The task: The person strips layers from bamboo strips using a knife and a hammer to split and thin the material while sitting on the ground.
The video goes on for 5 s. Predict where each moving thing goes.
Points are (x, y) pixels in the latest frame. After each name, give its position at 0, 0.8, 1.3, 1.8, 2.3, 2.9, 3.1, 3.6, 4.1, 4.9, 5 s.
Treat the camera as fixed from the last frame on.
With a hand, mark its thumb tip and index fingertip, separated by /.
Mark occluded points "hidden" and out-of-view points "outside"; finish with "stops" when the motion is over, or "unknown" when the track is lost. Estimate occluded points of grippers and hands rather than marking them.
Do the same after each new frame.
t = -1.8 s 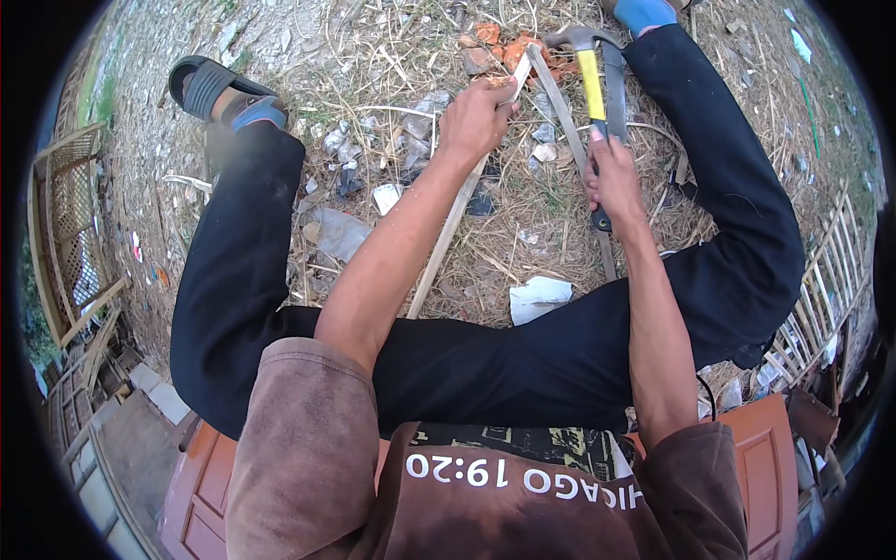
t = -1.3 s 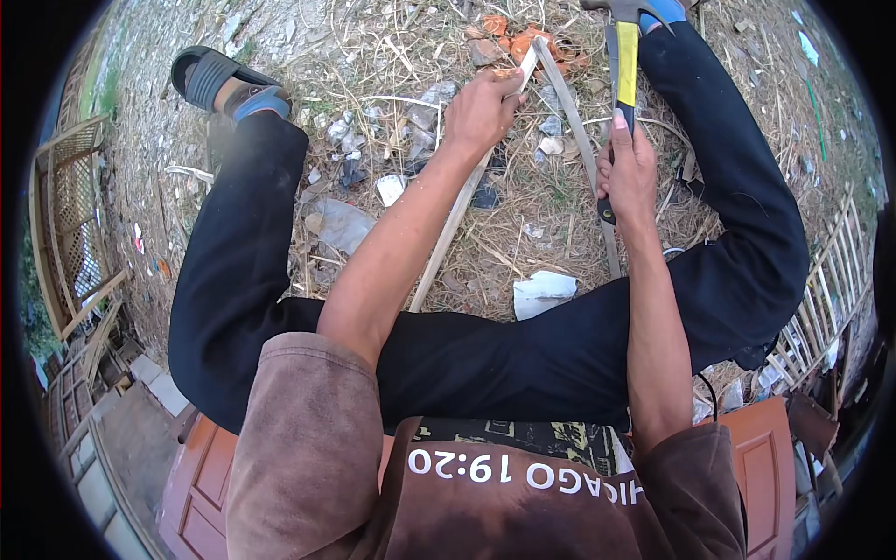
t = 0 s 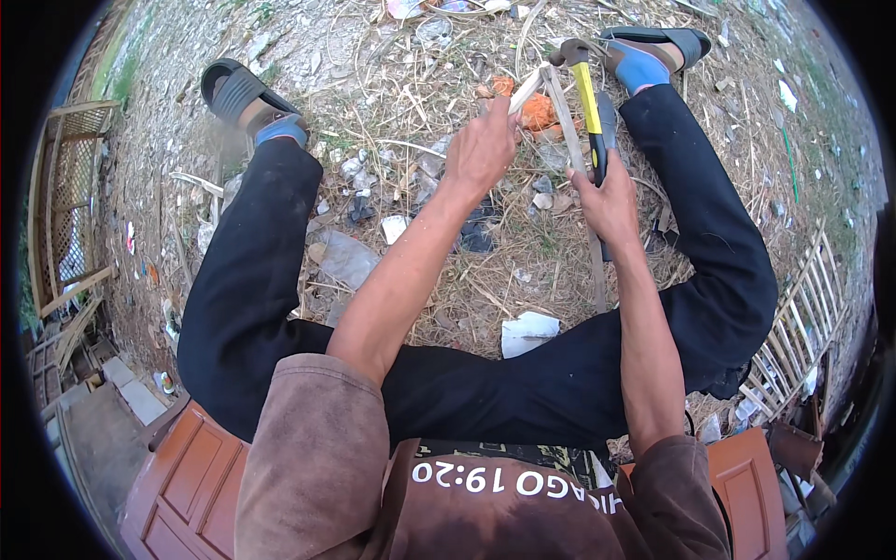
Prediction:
claw hammer with yellow and black handle: (592, 123) outside outside outside (571, 58) (629, 40) (611, 83) (574, 80) (540, 111) (570, 85) (569, 94)
pale bamboo strip: (459, 203) (355, 50) (293, 14) (268, 33) (222, 23) (300, 41) (339, 87) (400, 120) (390, 96) (390, 109) (398, 120)
thin bamboo strip: (582, 182) (628, 68) (643, 71) (570, 64) (585, 145) (640, 128) (630, 148) (571, 79) (505, 24) stops
flat bamboo strip: hidden hidden hidden hidden hidden hidden hidden (407, 121) (536, 165) (565, 158) (566, 167)
left hand: (514, 119)/(502, 114) outside outside outside outside outside outside (520, 45)/(504, 52) (486, 9)/(479, 30) (493, 37)/(481, 63) (504, 44)/(492, 69)
right hand: (572, 173)/(596, 170) (602, 43)/(615, 27) (615, 48)/(619, 27) (550, 63)/(576, 52) (557, 137)/(576, 120) (607, 89)/(628, 88) (596, 129)/(621, 134) (556, 125)/(572, 131) (512, 152)/(529, 149) (552, 144)/(580, 138) (553, 151)/(579, 140)

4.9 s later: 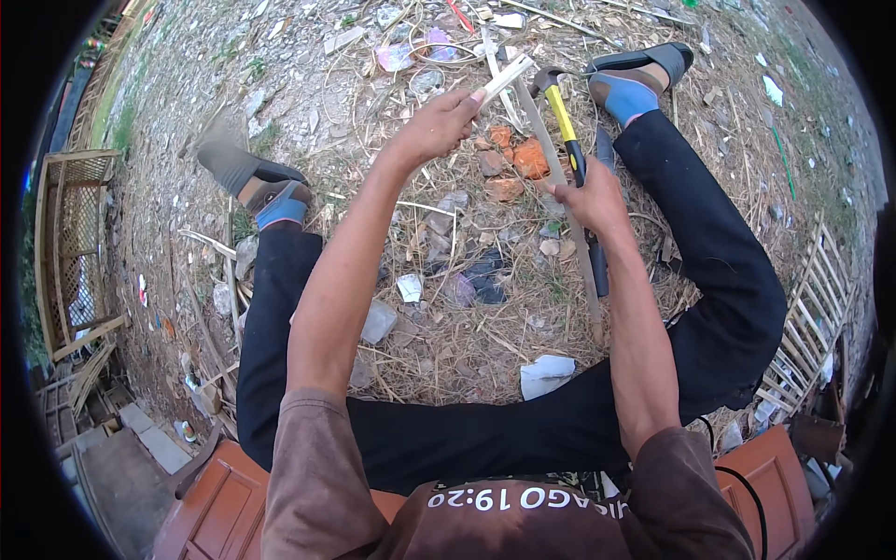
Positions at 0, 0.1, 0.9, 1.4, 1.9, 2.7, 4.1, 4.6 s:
claw hammer with yellow and black handle: (566, 129) (565, 137) (579, 157) (551, 150) (546, 144) (567, 159) (574, 167) (588, 205)
pale bamboo strip: (395, 175) (404, 185) (425, 220) (424, 217) (429, 228) (430, 249) (432, 247) (440, 236)
flat bamboo strip: (567, 203) (569, 210) (564, 222) (554, 224) (558, 219) (555, 231) (583, 223) (584, 252)
left hand: (488, 93)/(478, 120) (499, 98)/(489, 124) (487, 149)/(483, 171) (473, 149)/(471, 171) (469, 145)/(473, 167) (464, 162)/(471, 180) (454, 137)/(464, 154) (469, 144)/(472, 159)
right hand: (554, 191)/(580, 181) (555, 197)/(579, 182) (544, 205)/(570, 203) (537, 211)/(564, 194) (539, 211)/(563, 178) (563, 205)/(580, 202) (581, 216)/(595, 201) (589, 258)/(602, 243)

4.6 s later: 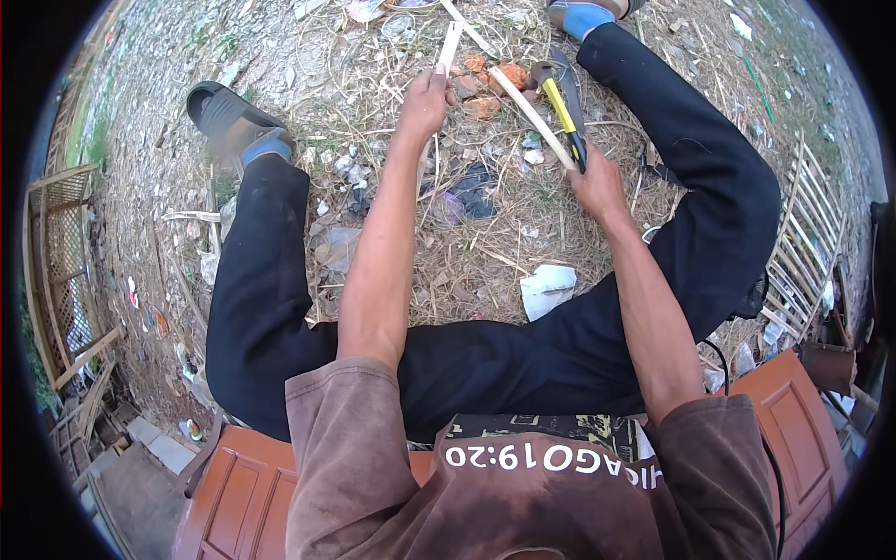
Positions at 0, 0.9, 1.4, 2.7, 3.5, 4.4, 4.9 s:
claw hammer with yellow and black handle: (564, 119) (578, 90) (587, 85) (545, 91) (542, 95) (561, 87) (543, 103)
pale bamboo strip: (421, 161) (434, 182) (438, 164) (428, 166) stops
flat bamboo strip: (567, 161) (557, 130) stops
left hand: (441, 70)/(446, 86) (476, 111)/(476, 124) (470, 98)/(472, 121) (472, 96)/(470, 124) (471, 106)/(469, 125) (474, 104)/(473, 128) (482, 101)/(480, 123)
right hand: (573, 169)/(584, 155) (586, 131)/(595, 139) (591, 122)/(592, 134) (561, 130)/(570, 132) (561, 132)/(570, 137) (564, 125)/(572, 129) (552, 143)/(560, 149)

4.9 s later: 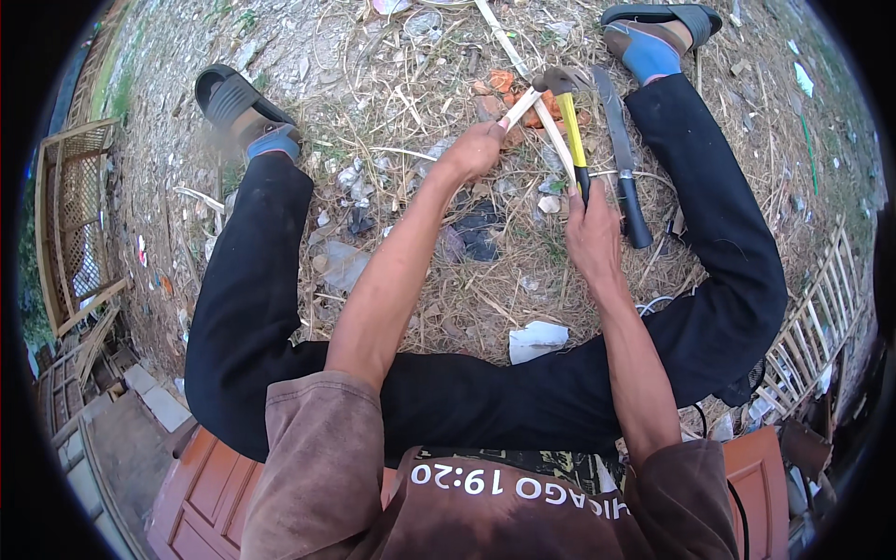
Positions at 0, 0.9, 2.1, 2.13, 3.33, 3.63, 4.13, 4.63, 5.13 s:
claw hammer with yellow and black handle: (574, 140) (573, 138) (579, 128) (580, 128) (588, 98) (603, 100) (737, 77) (779, 66) (695, 133)
pale bamboo strip: (441, 193) (447, 192) (442, 186) (442, 186) (437, 183) (434, 178) (235, 5) outside (399, 157)
flat bamboo strip: (575, 185) (575, 185) (575, 185) (575, 185) (575, 185) (575, 185) hidden hidden (481, 66)
left hand: (507, 122)/(503, 145) (506, 122)/(500, 147) (503, 118)/(498, 141) (501, 118)/(497, 140) (494, 110)/(493, 136) (493, 103)/(495, 124) unknown
right hand: (575, 189)/(583, 196) (575, 185)/(587, 193) (589, 178)/(597, 180) (589, 177)/(597, 179) (586, 148)/(598, 159) (601, 148)/(608, 164) (703, 124)/(706, 141) (736, 123)/(736, 136) (683, 183)/(676, 198)

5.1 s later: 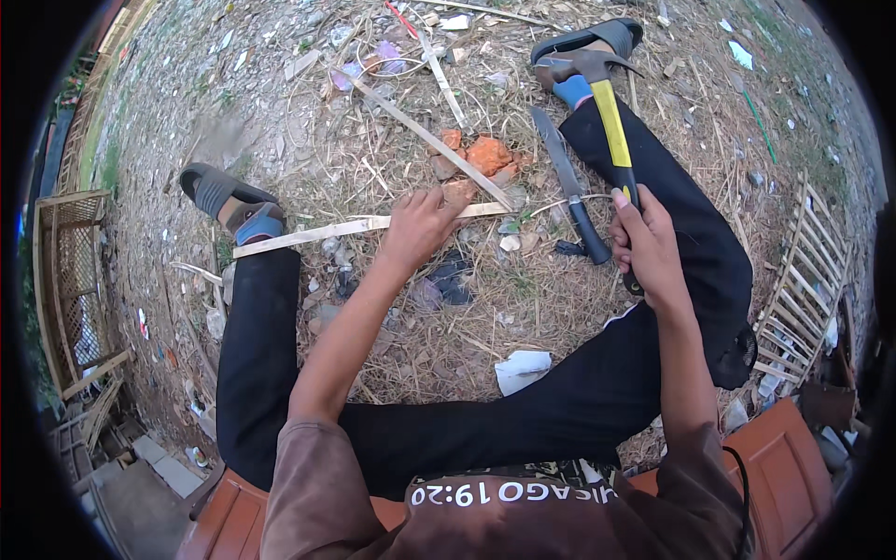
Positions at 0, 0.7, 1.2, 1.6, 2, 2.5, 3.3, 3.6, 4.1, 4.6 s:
claw hammer with yellow and black handle: (617, 147) (549, 259) (541, 258) (550, 248) (580, 255) (540, 256) (528, 251) (524, 258) (532, 262) (569, 217)
pale bamboo strip: (371, 224) (370, 216) (371, 213) (367, 212) (366, 206) (365, 209) (361, 200) (353, 204) (345, 193) (362, 198)
flat bamboo strip: (424, 134) (434, 154) stops
left hand: (459, 223)/(468, 196) (477, 216)/(478, 175) (479, 215)/(475, 176) (478, 214)/(473, 177) (482, 212)/(475, 174) (479, 211)/(473, 176) (478, 205)/(472, 171) (472, 207)/(474, 172) (481, 201)/(474, 174) (484, 204)/(482, 165)
right hand: (614, 196)/(614, 211) (542, 305)/(542, 314) (540, 298)/(541, 309) (541, 295)/(544, 308) (543, 302)/(540, 313) (531, 300)/(536, 311) (531, 300)/(542, 303) (538, 299)/(547, 304) (550, 296)/(560, 298) (560, 272)/(567, 278)

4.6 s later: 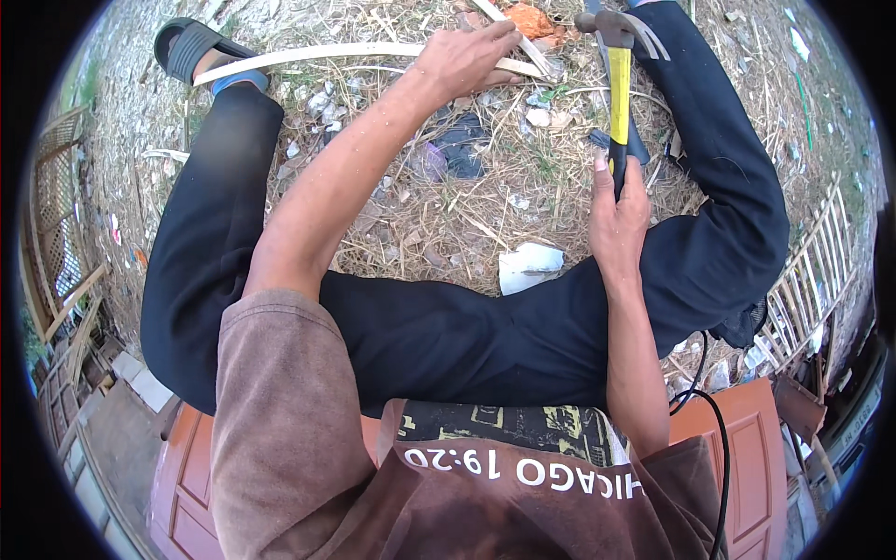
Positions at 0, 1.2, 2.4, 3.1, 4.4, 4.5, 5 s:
claw hammer with yellow and black handle: (619, 105) outside outside outside outside outside outside
pale bamboo strip: (367, 49) outside hidden hidden outside outside outside
flat bamboo strip: (493, 11) outside outside outside outside outside outside
right hand: (599, 163)/(603, 172) (579, 2)/outside (432, 21)/outside outside (449, 5)/outside (464, 9)/outside (520, 48)/(545, 14)

